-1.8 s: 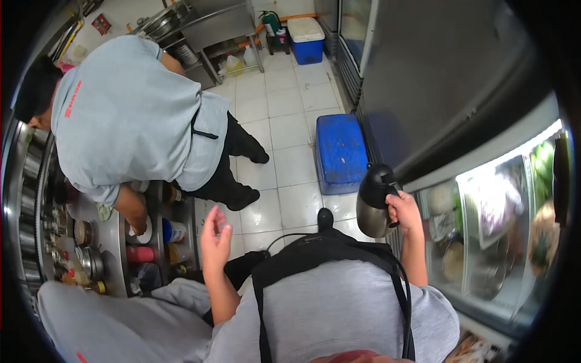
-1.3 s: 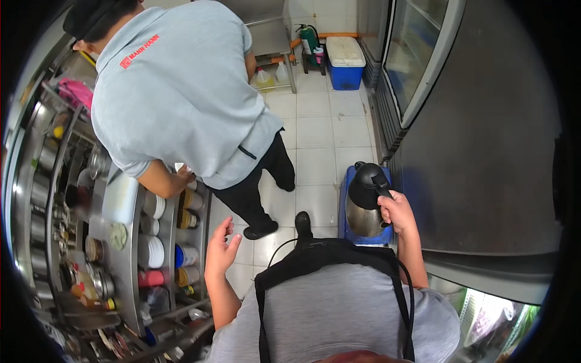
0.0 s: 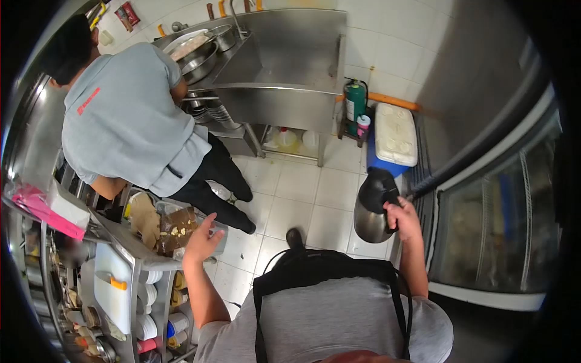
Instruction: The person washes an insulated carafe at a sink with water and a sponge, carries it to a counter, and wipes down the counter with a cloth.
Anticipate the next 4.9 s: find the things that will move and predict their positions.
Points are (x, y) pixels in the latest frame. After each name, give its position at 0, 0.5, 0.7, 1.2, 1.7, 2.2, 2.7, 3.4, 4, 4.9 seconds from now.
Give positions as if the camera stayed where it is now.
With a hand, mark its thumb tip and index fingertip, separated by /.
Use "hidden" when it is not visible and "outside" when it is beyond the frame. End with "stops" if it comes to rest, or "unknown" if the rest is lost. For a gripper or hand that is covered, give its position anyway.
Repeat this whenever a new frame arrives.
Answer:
steel insulated carafe with black top: (375, 208) (321, 69) (301, 51) (273, 52) (286, 63) (304, 90) (313, 97) (307, 74) (273, 72) (276, 74)
black carafe lid: (381, 181) (321, 39) (296, 28) (267, 37) (270, 64) (254, 42) (249, 50) (250, 51) (244, 68) (252, 77)
left hand: (222, 233)/(214, 215) (234, 79)/(238, 65) (273, 42)/(277, 27) (268, 36)/(268, 35) (267, 63)/(264, 65) (251, 36)/(248, 33) (246, 44)/(241, 39) (249, 44)/(243, 40) (242, 66)/(242, 66) (246, 78)/(250, 79)
right hand: (388, 205)/(388, 206) (335, 58)/(331, 58) (310, 36)/(308, 41) (273, 39)/(273, 40) (269, 58)/(276, 61) (282, 91)/(287, 94) (287, 100)/(292, 103) (284, 74)/(288, 75) (274, 70)/(279, 69) (219, 46)/(221, 43)

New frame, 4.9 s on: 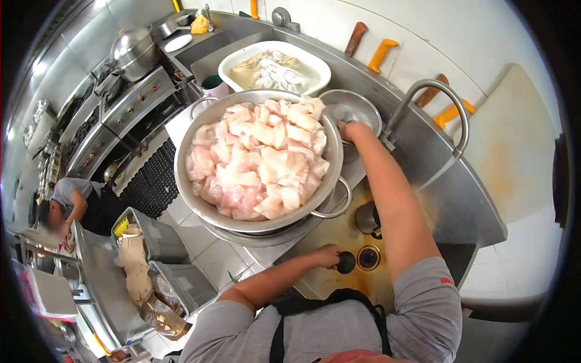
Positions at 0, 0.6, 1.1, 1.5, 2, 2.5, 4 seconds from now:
black carafe lid: (345, 262) (357, 238) (407, 217) (412, 217) (398, 216) (408, 221) (419, 216)
gray-green sponge: (343, 130) (394, 127) (416, 210) (426, 218) (409, 219) (422, 217) (428, 228)
left hand: (336, 261)/(342, 258) (345, 242)/(352, 239) (406, 222)/(409, 206) (408, 211)/(413, 212) (401, 197)/(408, 203) (412, 202)/(418, 206) (423, 202)/(421, 211)
right hand: (335, 137)/(340, 125) (402, 123)/(404, 112) (418, 217)/(420, 203) (429, 218)/(432, 206) (405, 233)/(408, 227) (418, 228)/(421, 217) (436, 229)/(443, 218)

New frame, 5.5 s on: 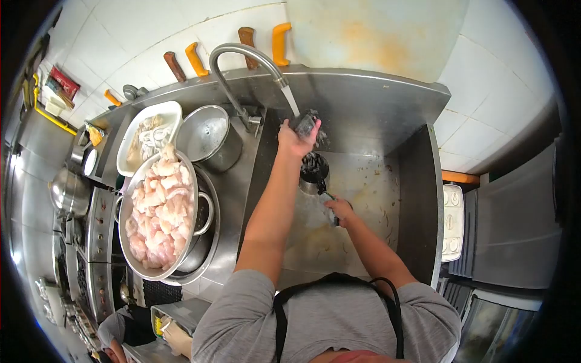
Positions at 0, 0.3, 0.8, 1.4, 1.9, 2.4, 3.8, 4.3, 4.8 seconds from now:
black carafe lid: (304, 124) (300, 118) (301, 114) (300, 110) (310, 126) (302, 139) (324, 112) (304, 110) (309, 108)
gray-green sponge: (331, 213) (331, 212) (333, 218) (333, 219) (320, 140) (310, 129) hidden hidden hidden
left hand: (287, 114)/(306, 111) (284, 113)/(304, 109) (287, 99)/(300, 100) (306, 112)/(299, 101) (303, 115)/(293, 121) (293, 118)/(304, 119) (328, 112)/(326, 107) (279, 104)/(307, 106) (294, 96)/(306, 103)
right hand: (325, 203)/(324, 197) (327, 207)/(327, 201) (327, 213)/(327, 207) (328, 216)/(329, 209) (322, 130)/(320, 120) (311, 136)/(306, 129) (303, 160)/(303, 145) (292, 135)/(294, 118) (296, 141)/(293, 127)

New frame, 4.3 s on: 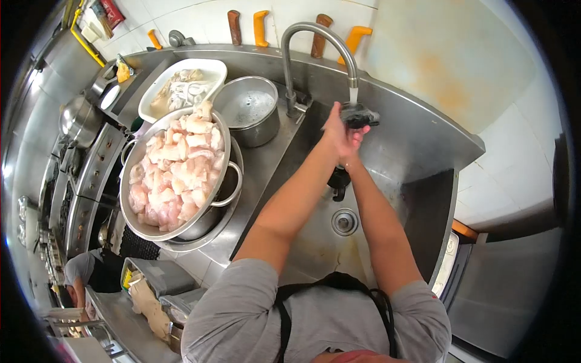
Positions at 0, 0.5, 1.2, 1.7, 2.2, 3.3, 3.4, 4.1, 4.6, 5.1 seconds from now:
black carafe lid: (358, 116) (364, 116) (364, 120) (309, 133) (261, 158) stops
gray-green sponge: hidden hidden hidden (338, 140) (344, 141) (259, 91) (298, 100) (335, 164) (349, 162) (341, 167)
left hand: (337, 101)/(363, 114) (356, 99)/(362, 110) (370, 110)/(360, 102) (323, 148)/(301, 123) (271, 163)/(245, 148) (296, 207)/(295, 198) (300, 210)/(299, 201) (345, 183)/(345, 188) (341, 188)/(339, 192) (332, 171)/(337, 179)
right hand: (333, 135)/(340, 119) (334, 142)/(336, 127) (351, 127)/(339, 128) (345, 132)/(341, 124) (338, 128)/(345, 127) (270, 92)/(257, 84) (302, 97)/(291, 86) (336, 170)/(332, 166) (348, 170)/(346, 168) (338, 175)/(341, 164)

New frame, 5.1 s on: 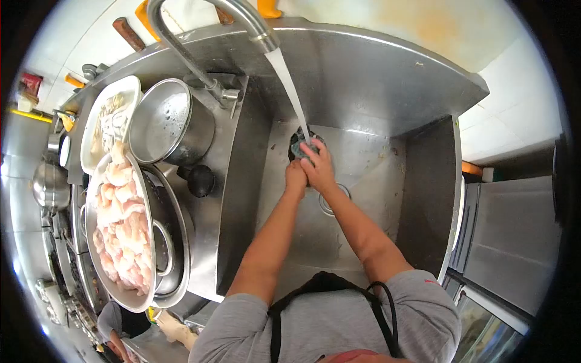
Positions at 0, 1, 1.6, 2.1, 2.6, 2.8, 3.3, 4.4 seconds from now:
steel insulated carafe with black top: (304, 150) (311, 174) (320, 175) (326, 191) (319, 179) (316, 181) (293, 164) (288, 115)
gray-green sponge: (308, 149) (329, 153) (304, 135) (306, 142) (324, 179) (335, 167) (281, 120) (285, 144)
left hand: (299, 154)/(309, 162) (285, 165)/(293, 177) (299, 164)/(297, 166) (298, 175)/(300, 174) (311, 187)/(310, 188) (306, 186)/(301, 183) (280, 193)/(274, 187) (269, 143)/(272, 153)
right hand: (306, 160)/(306, 145) (326, 156)/(332, 148) (297, 138)/(300, 128) (309, 157)/(302, 141) (322, 194)/(316, 182) (329, 180)/(328, 165) (283, 130)/(278, 114) (298, 153)/(278, 138)

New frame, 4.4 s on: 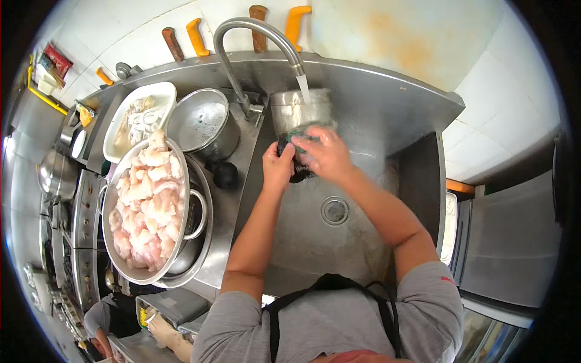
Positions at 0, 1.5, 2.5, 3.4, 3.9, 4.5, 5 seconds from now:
steel insulated carafe with black top: (302, 127) (315, 176) (310, 170) (316, 168) (315, 168) (311, 173) (311, 173)
gray-green sponge: (301, 142) (302, 139) (320, 155) (332, 146) (330, 147) (303, 150) (198, 119)
left hand: (289, 142)/(291, 150) (328, 205)/(324, 202) (322, 181)/(299, 163) (324, 182)/(301, 163) (324, 183)/(302, 164) (312, 162)/(307, 153) (241, 173)/(226, 160)
right hand: (310, 151)/(298, 137) (305, 131)/(295, 119) (317, 165)/(313, 161) (328, 154)/(326, 149) (328, 157)/(326, 155) (294, 153)/(300, 145) (246, 102)/(250, 104)

